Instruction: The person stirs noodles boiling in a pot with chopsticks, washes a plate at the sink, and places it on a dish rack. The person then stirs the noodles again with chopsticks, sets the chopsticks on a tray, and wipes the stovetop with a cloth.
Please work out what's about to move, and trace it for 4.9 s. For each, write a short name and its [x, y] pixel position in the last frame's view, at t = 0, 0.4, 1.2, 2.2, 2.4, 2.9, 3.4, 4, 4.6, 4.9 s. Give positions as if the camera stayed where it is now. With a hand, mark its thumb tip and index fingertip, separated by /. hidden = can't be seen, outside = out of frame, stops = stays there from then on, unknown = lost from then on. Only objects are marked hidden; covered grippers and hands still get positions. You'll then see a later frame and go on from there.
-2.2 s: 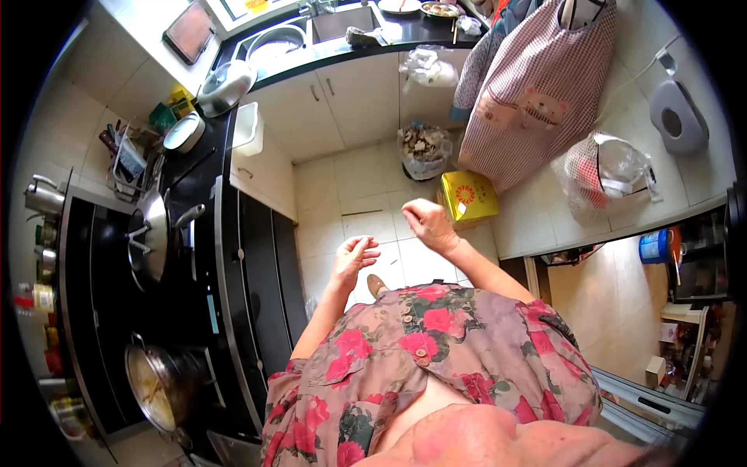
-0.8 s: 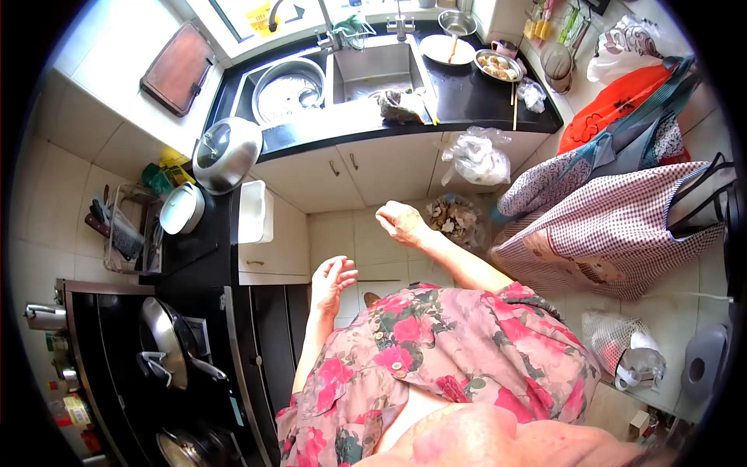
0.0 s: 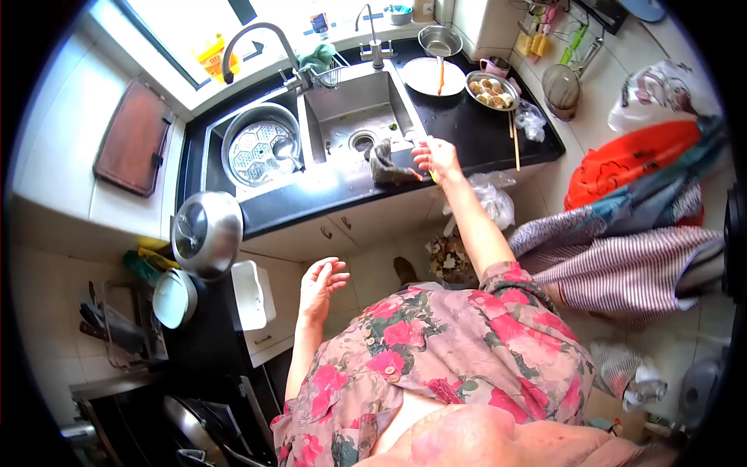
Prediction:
white plate with dark rim: [433, 77] [429, 78] [393, 122] [257, 122] [250, 123] [251, 117] [254, 115] [259, 119] [251, 120] [252, 122]
left hand: [329, 264]/[335, 260] [324, 208]/[330, 204] [314, 147]/[322, 149] [242, 129]/[241, 131] [234, 127]/[235, 130] [229, 123]/[232, 124] [231, 120]/[235, 122] [241, 126]/[245, 127] [235, 131]/[240, 137] [228, 122]/[228, 124]
right hand: [428, 136]/[418, 143] [427, 86]/[422, 95] [397, 136]/[388, 140] [292, 90]/[294, 100] [282, 82]/[294, 73] [286, 81]/[289, 85] [286, 85]/[291, 88] [273, 80]/[274, 92] [269, 96]/[266, 100] [276, 118]/[274, 125]

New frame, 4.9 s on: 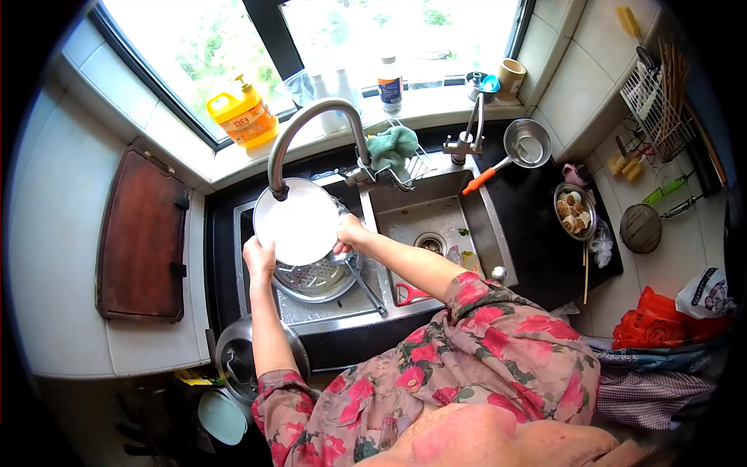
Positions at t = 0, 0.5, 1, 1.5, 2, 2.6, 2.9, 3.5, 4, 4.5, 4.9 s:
white plate with dark rim: [296, 222] [307, 224] [282, 247] [297, 264] [297, 270] [354, 444] outside outside outside outside outside
left hand: [270, 238]/[269, 237] [284, 219]/[284, 216] [258, 263]/[259, 264] [273, 290]/[272, 280] [318, 376]/[293, 370] outside outside outside outside outside outside
right hand: [331, 229]/[329, 235] [335, 203]/[333, 196] [342, 176]/[341, 165] [324, 241]/[311, 232] [324, 253]/[323, 247] [355, 432]/[364, 424] outside outside outside outside outside

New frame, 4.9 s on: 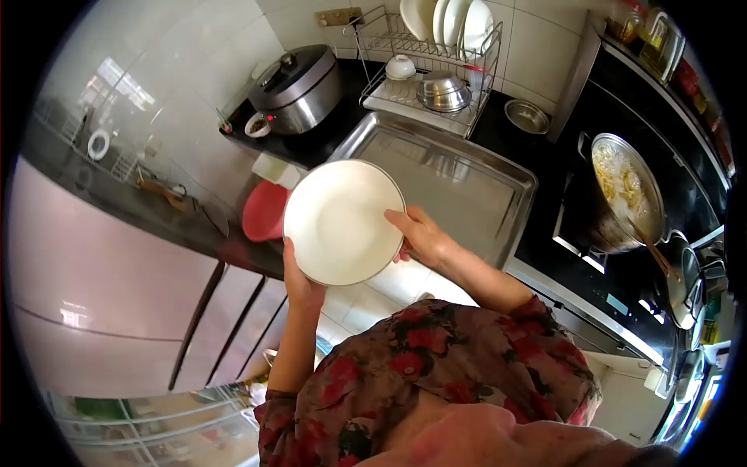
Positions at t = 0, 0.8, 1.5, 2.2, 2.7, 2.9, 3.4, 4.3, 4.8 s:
white plate with dark rim: [344, 222] outside [416, 3] [428, 16] stops
pair of long wooden chopsticks: [651, 249] [651, 249] [651, 249] [651, 249] [651, 249] [651, 249] [651, 249] [653, 247] [666, 238]
left hand: [284, 238]/[305, 219] [365, 18]/[373, 21] [390, 3]/[405, 6] [378, 6]/[390, 6] [360, 78]/[380, 83] [411, 171]/[428, 180] [533, 339]/[537, 343] [604, 298]/[611, 294] [626, 314]/[629, 302]
right hand: [388, 210]/[381, 232] outside outside [403, 16]/[407, 18] [443, 197]/[446, 211] [505, 331]/[513, 322] [521, 407]/[530, 398] [657, 275]/[657, 272] [684, 255]/[684, 252]

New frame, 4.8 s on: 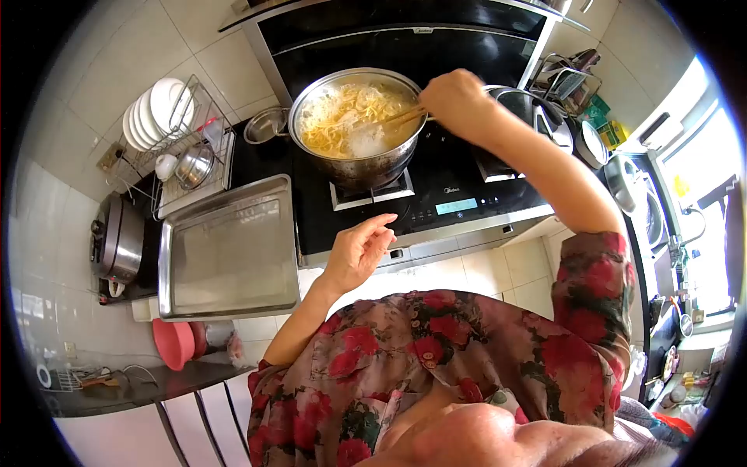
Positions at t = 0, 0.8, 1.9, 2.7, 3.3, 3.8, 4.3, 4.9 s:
pair of long wooden chopsticks: [403, 117] [389, 92] [401, 144] [403, 166] [374, 126] [429, 82] [419, 72] [412, 91]
left hand: [390, 235]/[393, 218] [346, 213]/[349, 194] [362, 203]/[362, 186] [415, 203]/[424, 170] [402, 145]/[394, 109] [318, 206]/[319, 181] stops
right hand: [444, 109]/[444, 107] [409, 73]/[411, 72] [424, 146]/[443, 153] [424, 183]/[418, 192] [389, 129]/[393, 121] [464, 33]/[455, 39] [423, 44]/[420, 58] [429, 47]/[420, 67]

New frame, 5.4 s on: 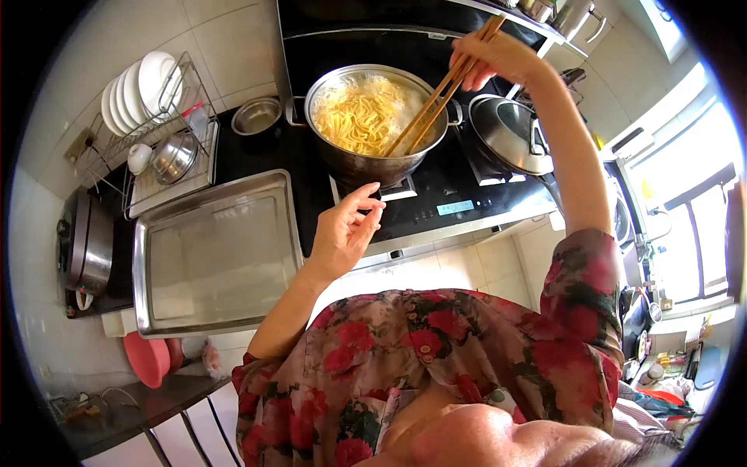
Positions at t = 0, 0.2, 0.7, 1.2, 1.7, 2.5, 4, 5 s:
pair of long wooden chopsticks: [444, 91] [430, 121] [417, 165] [433, 165] [432, 161] [477, 90] [452, 146] [465, 112]
left hand: [379, 214]/[378, 185] [377, 212]/[375, 186] [390, 216]/[389, 192] [404, 221]/[405, 198] [418, 224]/[420, 202] [405, 215]/[405, 189] [426, 211]/[428, 186] [403, 225]/[404, 196]
right hand: [455, 42]/[454, 63] [433, 104]/[434, 112] [424, 185]/[420, 176] [445, 202]/[435, 185] [449, 211]/[444, 196] [499, 50]/[500, 67] [498, 156]/[479, 154] [497, 73]/[489, 84]

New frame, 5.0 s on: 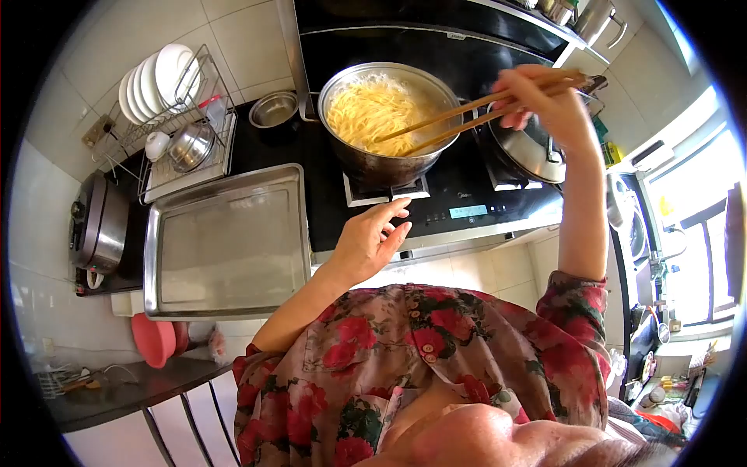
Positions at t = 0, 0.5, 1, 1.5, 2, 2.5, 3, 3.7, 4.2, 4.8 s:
pair of long wooden chopsticks: [473, 114] [409, 163] [441, 160] [526, 93] [454, 80] [448, 93] [453, 108] [443, 156] [457, 173] [537, 110]
left hand: [406, 227]/[409, 198] [403, 222]/[405, 194] [407, 223]/[407, 195] [405, 215]/[406, 188] [377, 216]/[376, 190] [390, 216]/[391, 190] [396, 217]/[397, 190] [407, 223]/[407, 196] [418, 228]/[420, 201] [396, 219]/[398, 192]
right hand: [507, 74]/[499, 86] [411, 173]/[409, 166] [453, 189]/[447, 177] [579, 68]/[568, 78] [478, 63]/[464, 72] [475, 61]/[459, 78] [448, 79]/[448, 100] [456, 189]/[443, 174] [467, 207]/[460, 193] [577, 75]/[565, 91]

